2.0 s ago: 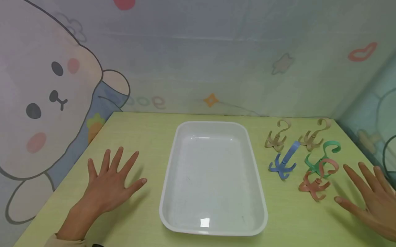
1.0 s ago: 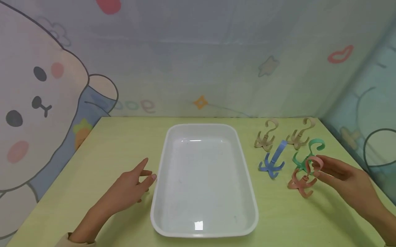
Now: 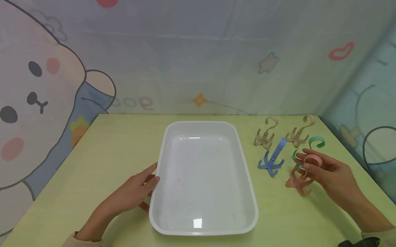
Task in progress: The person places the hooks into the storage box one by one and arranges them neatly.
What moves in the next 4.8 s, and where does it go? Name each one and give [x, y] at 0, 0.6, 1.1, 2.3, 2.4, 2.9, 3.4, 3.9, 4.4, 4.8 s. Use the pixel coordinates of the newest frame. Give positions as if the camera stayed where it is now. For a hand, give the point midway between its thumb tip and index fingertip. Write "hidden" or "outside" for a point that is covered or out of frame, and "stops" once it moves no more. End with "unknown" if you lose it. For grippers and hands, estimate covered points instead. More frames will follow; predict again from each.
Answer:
pink plastic hook: [303, 176] [303, 178] [302, 178] [278, 172] [275, 169] [262, 156] [249, 149] [239, 143] [230, 139] [223, 136]
right hand: [296, 156] [294, 158] [293, 158] [273, 148] [270, 146] [255, 134] [242, 127] [231, 121] [223, 118] [216, 116]

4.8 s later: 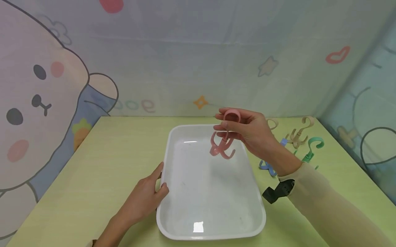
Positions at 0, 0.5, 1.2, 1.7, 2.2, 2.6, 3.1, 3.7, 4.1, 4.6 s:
pink plastic hook: [225, 137] [217, 134] [207, 130] [203, 130] [200, 132] [198, 134] [194, 135] [190, 137] [188, 139] [187, 141]
right hand: [218, 117] [211, 115] [201, 112] [197, 113] [193, 116] [189, 119] [185, 121] [181, 124] [179, 126] [177, 127]

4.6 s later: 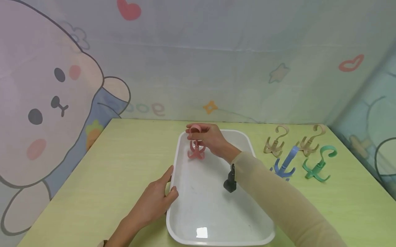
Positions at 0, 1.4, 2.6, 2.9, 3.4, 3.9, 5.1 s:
right hand: [187, 131] [183, 131] [195, 121] [197, 120] [201, 119] [205, 120] [216, 123]

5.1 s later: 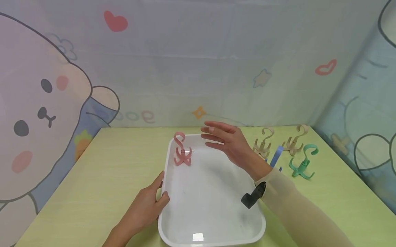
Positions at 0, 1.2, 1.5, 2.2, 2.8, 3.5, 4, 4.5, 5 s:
right hand: [205, 127] [215, 127] [218, 128] [231, 124] [238, 125] [246, 132] [253, 132] [263, 129] [272, 126]

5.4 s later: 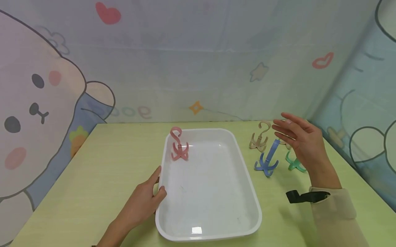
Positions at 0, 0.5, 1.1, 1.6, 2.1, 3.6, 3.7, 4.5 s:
right hand: [276, 119] [277, 121] [270, 128] [269, 135] [265, 139] [265, 138] [264, 137] [265, 130]

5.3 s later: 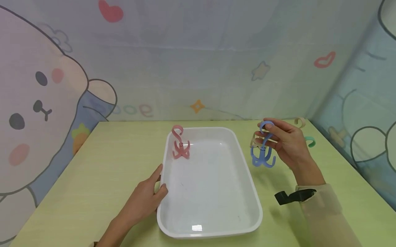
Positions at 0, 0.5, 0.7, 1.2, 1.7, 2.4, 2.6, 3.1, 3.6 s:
blue plastic hook: [264, 146] [258, 144] [256, 143] [248, 142] [242, 143] [236, 144] [233, 143] [227, 141] [222, 137]
right hand: [260, 123] [254, 121] [251, 119] [243, 119] [237, 120] [230, 121] [227, 121] [222, 119] [217, 116]

